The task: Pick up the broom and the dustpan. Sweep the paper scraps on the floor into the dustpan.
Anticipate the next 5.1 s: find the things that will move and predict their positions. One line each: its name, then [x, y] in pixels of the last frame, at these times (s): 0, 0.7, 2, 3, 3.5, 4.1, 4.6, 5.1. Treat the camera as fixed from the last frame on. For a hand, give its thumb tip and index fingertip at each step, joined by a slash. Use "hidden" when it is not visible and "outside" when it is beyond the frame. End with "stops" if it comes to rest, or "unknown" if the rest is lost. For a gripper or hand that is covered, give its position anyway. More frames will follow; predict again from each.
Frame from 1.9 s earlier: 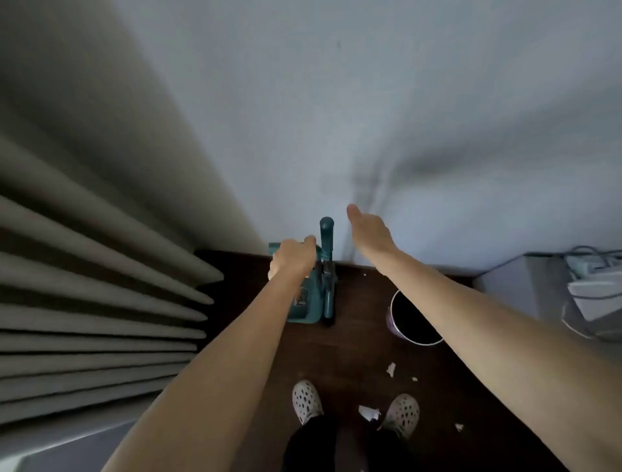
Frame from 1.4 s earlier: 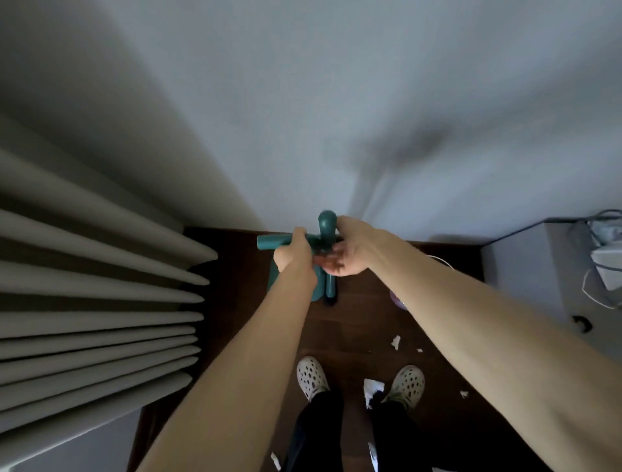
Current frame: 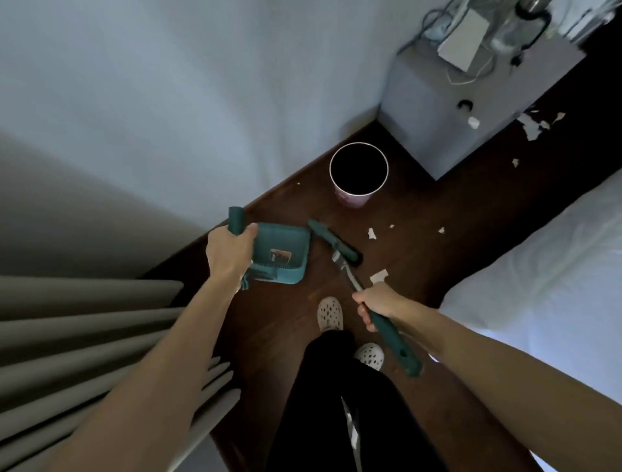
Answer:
teal long-handled dustpan: [278, 254] [322, 258] [338, 251] [275, 286] [343, 255] [441, 216] [435, 234] [405, 334]
teal broom with metal shaft: [356, 283] [434, 284] [411, 312] [306, 353] [408, 312] [467, 277] [438, 320] [365, 428]
large white paper scrap: [379, 276] [379, 276] [379, 276] [300, 290] [337, 279] [385, 256] [385, 266] [355, 317]
small white paper scrap: [371, 234] [371, 234] [342, 253] hidden hidden hidden hidden hidden
left hand: [256, 224]/[250, 239] [321, 224]/[303, 234] [330, 223]/[318, 221] [280, 270]/[272, 267] [341, 231]/[324, 231] [461, 172]/[447, 165] [453, 211]/[437, 202] [424, 327]/[415, 310]
right hand: [356, 300]/[358, 305] [432, 290]/[433, 302] [415, 339]/[411, 340] [297, 371]/[292, 377] [396, 328]/[393, 336] [462, 296]/[466, 295] [430, 329]/[427, 335] [345, 452]/[337, 454]

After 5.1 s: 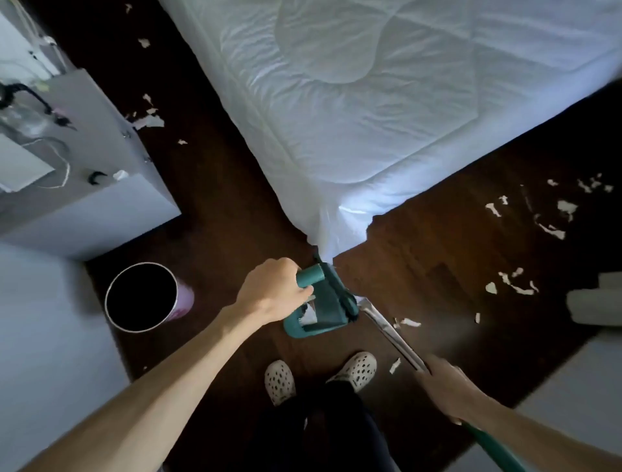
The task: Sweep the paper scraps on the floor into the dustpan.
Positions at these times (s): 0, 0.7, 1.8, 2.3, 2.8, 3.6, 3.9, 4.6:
teal long-handled dustpan: [317, 306] [457, 345] [429, 352] [406, 349] [384, 366] [453, 341] [541, 313] [615, 299]
teal broom with metal shaft: [400, 346] [516, 416] [433, 432] [413, 422] [392, 441] [470, 407] [547, 397] [595, 367]
large white paper scrap: [308, 315] [432, 345] [399, 354] [377, 354] [360, 368] [429, 351] [509, 322] hidden
left hand: [311, 285]/[295, 292] [471, 324]/[457, 317] [412, 315]/[403, 311] [371, 300]/[362, 292] [361, 338]/[345, 337] [424, 307]/[414, 311] [521, 296]/[514, 298] outside
right hand: [420, 371]/[423, 378] [524, 447]/[524, 456] [433, 468]/[426, 468] [411, 459]/[404, 459] [382, 471]/[369, 471] [459, 430]/[454, 433] [535, 413]/[528, 416] [598, 386]/[589, 387]

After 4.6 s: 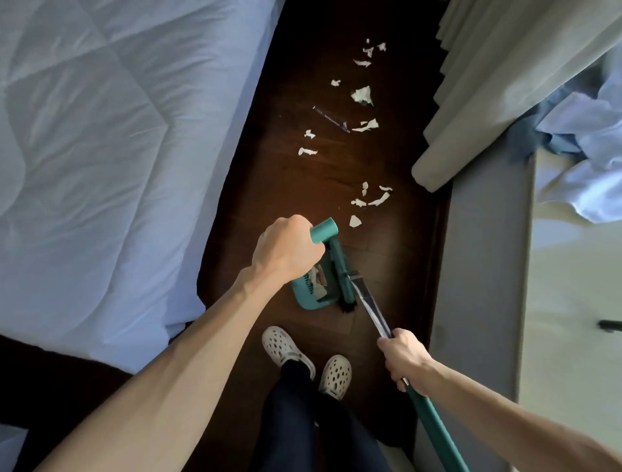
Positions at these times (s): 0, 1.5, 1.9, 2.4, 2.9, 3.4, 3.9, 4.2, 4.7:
teal long-handled dustpan: [317, 279] [355, 148] [333, 139] [273, 97] [271, 49] outside outside outside outside
teal broom with metal shaft: [378, 321] [423, 201] [391, 198] [348, 134] [333, 96] [371, 58] [410, 46] [377, 47] [378, 14]
blue pen: [331, 119] [331, 119] [331, 119] [331, 119] [331, 119] [331, 119] [331, 119] [324, 84] outside
large white paper scrap: [362, 95] [362, 95] [362, 95] [362, 95] [362, 95] [362, 95] [362, 95] [326, 105] [313, 97]
left hand: [321, 239]/[310, 239] [319, 132]/[308, 133] [317, 123]/[305, 128] [255, 85]/[244, 93] [249, 45]/[241, 44] outside outside outside outside
right hand: [386, 343]/[383, 347] [444, 220]/[449, 229] [404, 212]/[401, 221] [360, 149]/[361, 155] [341, 102]/[341, 112] [384, 59]/[384, 74] [416, 59]/[415, 65] [395, 55]/[394, 60] [396, 20]/[398, 28]

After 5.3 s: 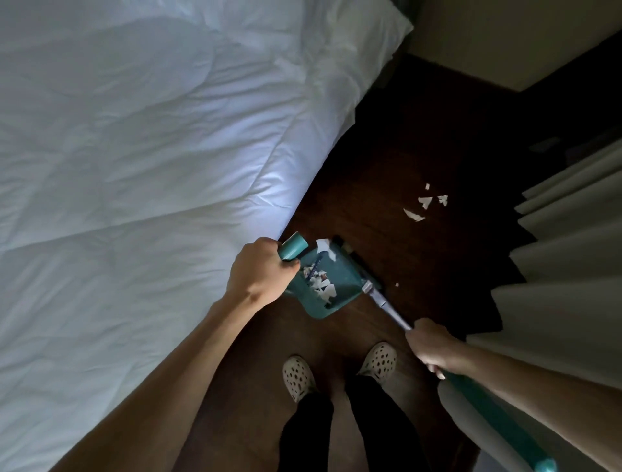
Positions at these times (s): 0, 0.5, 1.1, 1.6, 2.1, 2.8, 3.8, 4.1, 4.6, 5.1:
teal long-handled dustpan: [326, 282] [334, 286] [383, 281] [441, 279] [480, 291] [438, 187] [439, 176] [410, 226] outside outside
teal broom with metal shaft: [398, 319] [425, 337] [432, 341] [515, 356] [504, 356] [513, 225] [514, 213] [488, 219] [380, 347] outside
large white paper scrap: [326, 248] [318, 266] hidden hidden hidden hidden hidden hidden hidden hidden
left hand: [295, 260]/[283, 270] [300, 265]/[283, 273] [379, 256]/[362, 257] [435, 264]/[428, 259] [502, 266]/[493, 264] [421, 160]/[411, 168] [403, 168]/[402, 177] [374, 251]/[379, 265] outside outside
right hand: [415, 333]/[416, 341] [451, 367]/[453, 387] [445, 366]/[443, 377] [523, 380]/[514, 395] [504, 384]/[501, 392] [517, 235]/[508, 248] [547, 235]/[550, 248] [519, 235]/[524, 245] [391, 346]/[404, 365] outside

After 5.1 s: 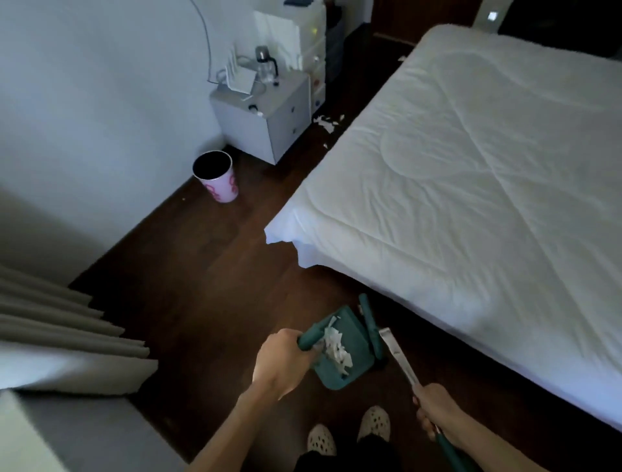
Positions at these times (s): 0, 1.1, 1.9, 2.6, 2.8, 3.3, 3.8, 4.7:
teal long-handled dustpan: [341, 348] [185, 140] [240, 63] [278, 38] [293, 38] [308, 29] [318, 25] [320, 24]
teal broom with metal shaft: [405, 368] [240, 160] [284, 94] [317, 58] [329, 53] [342, 38] [357, 37] [350, 53]
left hand: [317, 348]/[309, 361] [172, 145]/[171, 148] [235, 64]/[232, 65] [277, 38]/[275, 39] [291, 38]/[290, 40] [305, 31]/[304, 34] [310, 31]/[311, 26] [316, 28]/[317, 26]
right hand: [417, 388]/[418, 408] [249, 167]/[246, 169] [287, 100]/[284, 102] [320, 63]/[317, 64] [330, 56]/[329, 57] [345, 41]/[345, 41] [359, 37]/[360, 41] [359, 51]/[360, 54]

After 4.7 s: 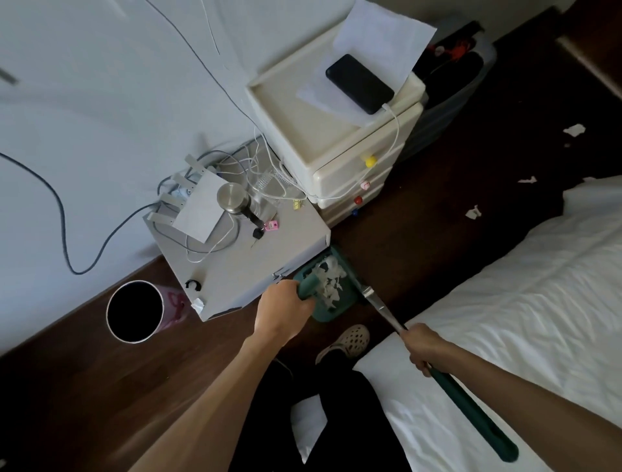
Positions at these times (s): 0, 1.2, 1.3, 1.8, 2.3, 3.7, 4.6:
teal long-handled dustpan: [328, 284] [346, 287] [349, 286] [356, 292] [349, 298] [399, 268] [526, 178]
teal broom with metal shaft: [392, 319] [444, 271] [449, 271] [430, 287] [435, 294] [486, 296] [597, 240]
left hand: [310, 296]/[308, 305] [305, 319]/[306, 335] [307, 318]/[306, 336] [312, 318]/[313, 334] [310, 322]/[312, 339] [383, 302]/[384, 313] [511, 192]/[502, 199]
right hand: [411, 336]/[408, 345] [466, 276]/[467, 278] [470, 277]/[472, 279] [448, 291]/[443, 287] [464, 301]/[465, 301] [518, 312]/[524, 318] [611, 260]/[608, 274]

